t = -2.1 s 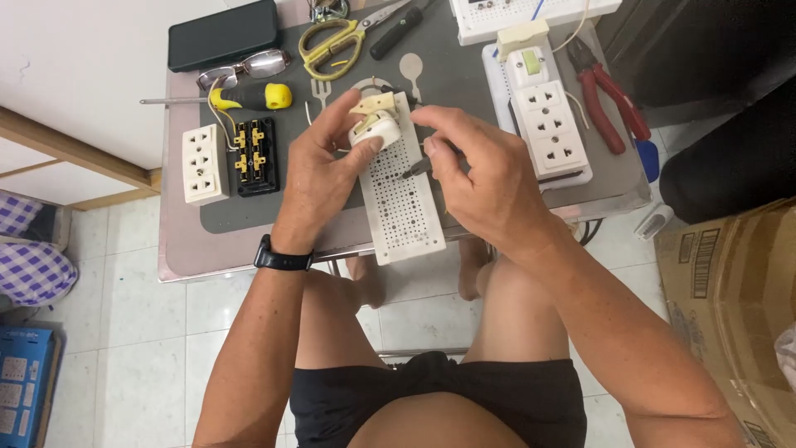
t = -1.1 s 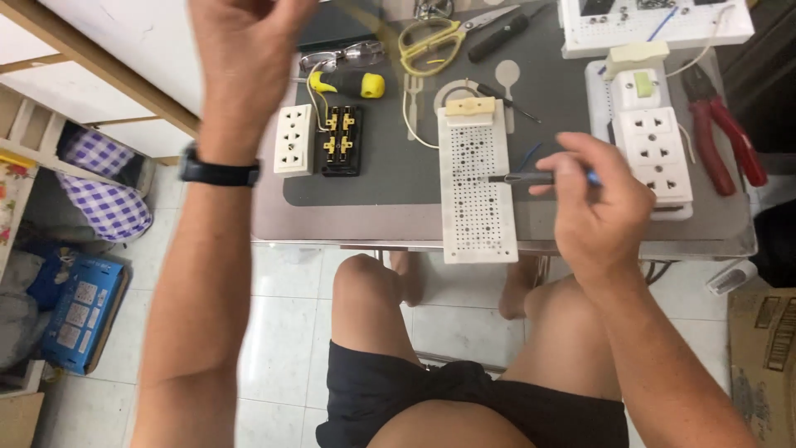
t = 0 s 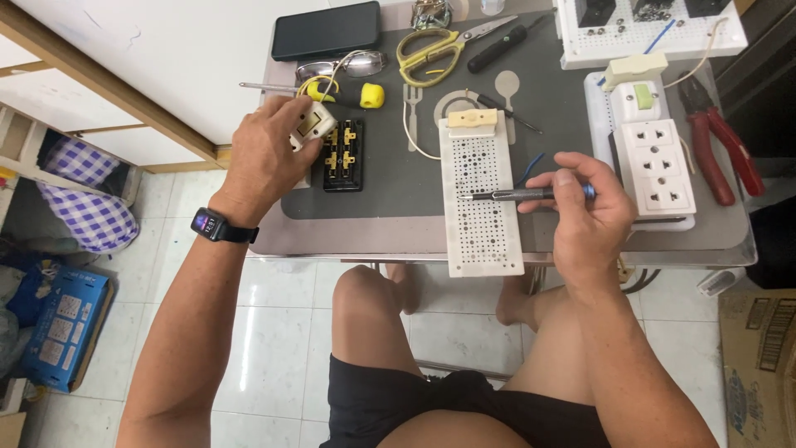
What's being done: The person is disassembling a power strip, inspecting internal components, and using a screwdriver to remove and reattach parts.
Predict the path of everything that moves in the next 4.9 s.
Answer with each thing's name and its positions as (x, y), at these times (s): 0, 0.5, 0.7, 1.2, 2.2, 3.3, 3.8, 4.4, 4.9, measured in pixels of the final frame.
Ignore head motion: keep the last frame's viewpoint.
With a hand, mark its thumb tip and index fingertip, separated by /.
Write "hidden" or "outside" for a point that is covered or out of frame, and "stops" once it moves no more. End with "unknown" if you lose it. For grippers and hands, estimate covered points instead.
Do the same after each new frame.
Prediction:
white switch with yellow wires: (313, 123) (312, 121) (312, 121) (326, 111) (326, 100) stops
precision screwdriver with blue cap: (527, 194) (527, 194) (526, 193) (528, 187) (531, 190) (501, 192) (502, 193) (505, 193) (521, 189)
cream fuse cover: (471, 118) (471, 118) (471, 118) (471, 118) (471, 118) (494, 126) (441, 74) (308, 149) (318, 140)
left hand: (316, 141)/(313, 103) (317, 144)/(282, 85) (324, 151)/(277, 101) (339, 143)/(298, 94) (406, 142)/(391, 99) (491, 134)/(485, 125) (426, 86)/(427, 83) (310, 127)/(304, 125) (385, 151)/(387, 148)
right hand: (564, 177)/(557, 159) (558, 180)/(557, 159) (556, 181)/(557, 157) (555, 181)/(564, 152) (559, 178)/(572, 145) (536, 179)/(535, 147) (529, 181)/(529, 150) (532, 179)/(532, 151) (555, 173)/(561, 145)

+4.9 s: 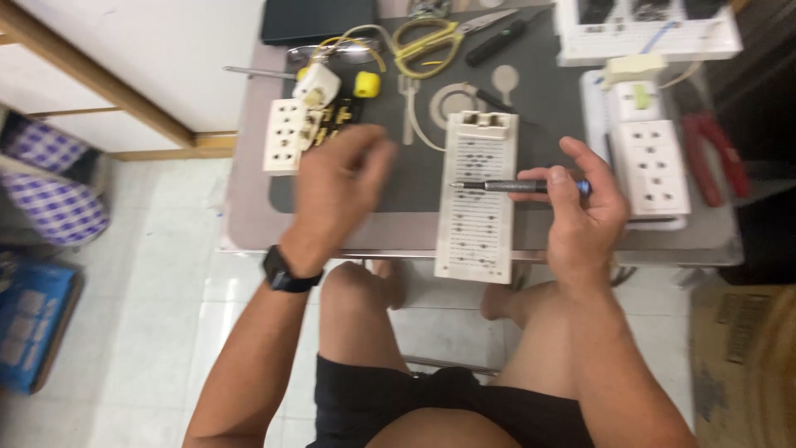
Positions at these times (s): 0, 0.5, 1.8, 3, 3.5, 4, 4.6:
precision screwdriver with blue cap: (520, 187) (603, 130) (497, 92) (482, 140) (486, 130) (490, 119) (492, 96)
white fuse holder base with wires: (483, 123) (489, 130) (484, 147) (483, 150) stops
left hand: (381, 144)/(383, 141) (488, 146)/(488, 120) (477, 162)/(482, 133) (478, 162)/(483, 135) (479, 162)/(484, 137) (475, 166)/(476, 125) (475, 166)/(478, 124)
right hand: (555, 171)/(561, 143) (651, 125)/(671, 76) (498, 89)/(470, 75) (486, 89)/(456, 89) (482, 89)/(463, 78) (481, 80)/(476, 79) (487, 86)/(467, 74)

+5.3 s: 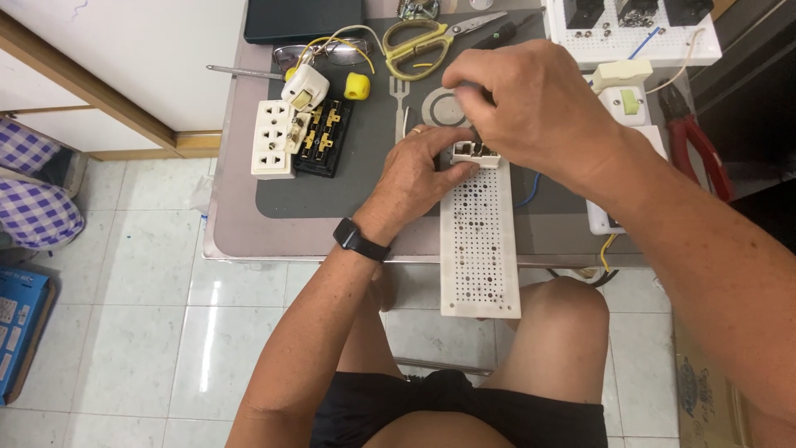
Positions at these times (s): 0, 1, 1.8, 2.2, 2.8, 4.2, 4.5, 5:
precision screwdriver with blue cap: (483, 106) (478, 102) hidden hidden hidden hidden hidden (505, 99)
white fuse holder base with wires: (476, 153) (474, 155) (474, 154) (475, 152) (468, 154) (459, 141) stops
left hand: (472, 167)/(477, 137) (474, 169)/(481, 138) (478, 168)/(479, 139) (480, 165)/(480, 135) (481, 160)/(453, 156) (464, 153)/(466, 134) (471, 153)/(480, 121) (476, 152)/(479, 116)
right hand: (472, 88)/(453, 86) (481, 98)/(462, 70) (477, 90)/(474, 94) (485, 90)/(466, 88) (472, 94)/(462, 77) (500, 88)/(488, 61) (507, 82)/(494, 69) (504, 88)/(482, 30)

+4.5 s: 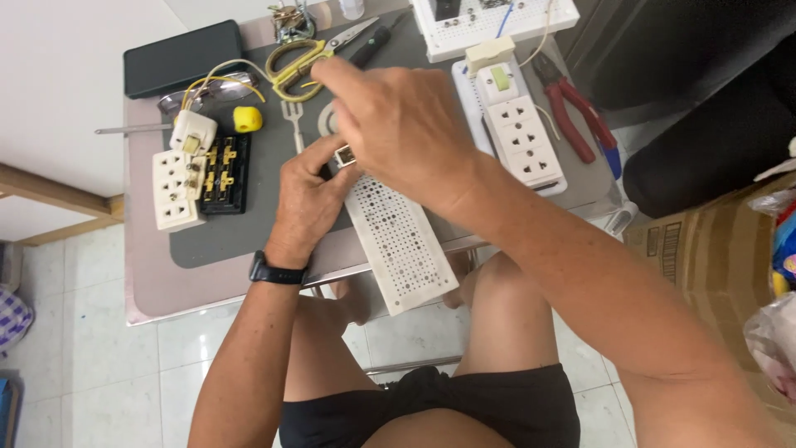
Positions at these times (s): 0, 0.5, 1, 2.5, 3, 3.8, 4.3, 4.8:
precision screwdriver with blue cap: hidden (352, 112) (349, 113) (451, 260) (457, 257) (432, 247) (426, 246) (460, 276)
white fuse holder base with wires: (348, 156) (342, 154) (344, 155) (371, 109) (269, 133) (175, 154) stops
white perforated mounting board: (394, 228) (387, 228) (397, 226) (376, 223) (392, 217) (381, 209) (374, 208) (375, 207)
left hand: (361, 164)/(359, 132) (360, 162)/(354, 128) (362, 163)/(355, 128) (369, 127)/(360, 88) outside (180, 149)/(165, 142) (96, 137)/(106, 143) (338, 261)/(291, 233)
right hand: (349, 96)/(330, 87) (349, 102)/(304, 55) (355, 106)/(300, 70) (382, 204)/(392, 228) (401, 208)/(413, 234) (386, 199)/(416, 161) (387, 199)/(411, 158) (425, 235)/(421, 200)

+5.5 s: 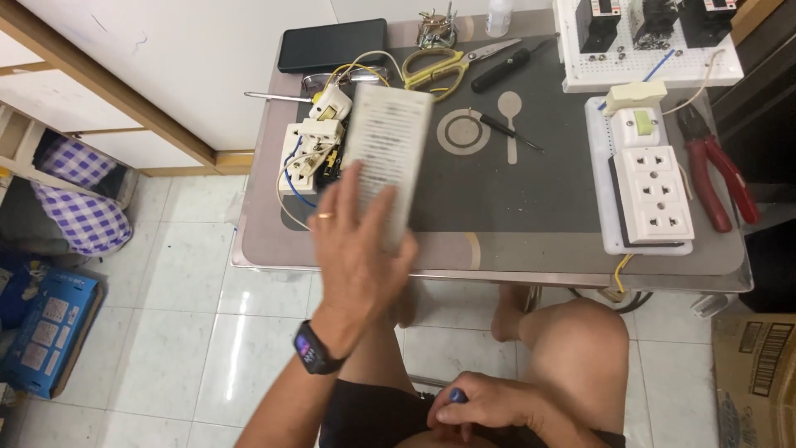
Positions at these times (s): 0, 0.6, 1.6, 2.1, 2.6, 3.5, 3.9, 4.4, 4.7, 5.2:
precision screwdriver with blue cap: (458, 401) (461, 397) (469, 395) hidden hidden (547, 161) hidden hidden hidden (532, 158)
white perforated mounting board: (384, 168) (355, 140) (351, 144) stops
power strip board with switch and fuse: (642, 172) (642, 172) (673, 172) (461, 233) (506, 200) stops
left hand: (403, 235)/(391, 190) (394, 198)/(366, 160) (696, 197)/(693, 137) (486, 274)/(475, 225) (535, 256)/(519, 193) (509, 278)/(493, 173) (515, 273)/(495, 174) (512, 269)/(503, 195) (518, 262)/(509, 205) (511, 274)/(494, 175)
right hand: (439, 416)/(432, 427) (445, 409)/(465, 430) (460, 416)/(446, 429) unknown

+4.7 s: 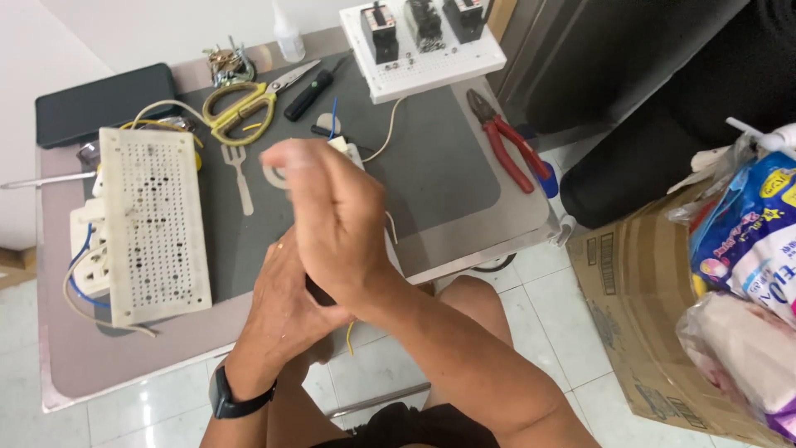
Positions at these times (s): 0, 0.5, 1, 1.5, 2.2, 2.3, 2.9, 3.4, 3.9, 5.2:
precision screwdriver with blue cap: hidden (333, 192) (325, 207) (322, 210) (328, 206) (325, 200) (326, 206) (328, 206) (318, 208) (327, 206)
left hand: (367, 289)/(343, 234) (368, 301)/(319, 209) (370, 306)/(316, 211) (368, 306)/(315, 213) (368, 305)/(319, 212) (368, 304)/(322, 210) (369, 305)/(319, 213) (368, 304)/(320, 213) (368, 303)/(331, 219) (370, 307)/(332, 215)
right hand: (297, 156)/(267, 169) (307, 171)/(311, 154) (311, 183)/(306, 176) (322, 186)/(295, 172) (317, 177)/(303, 172) (328, 188)/(290, 170) (308, 173)/(303, 174) (326, 178)/(300, 175) (319, 203)/(290, 187) (316, 178)/(283, 165)

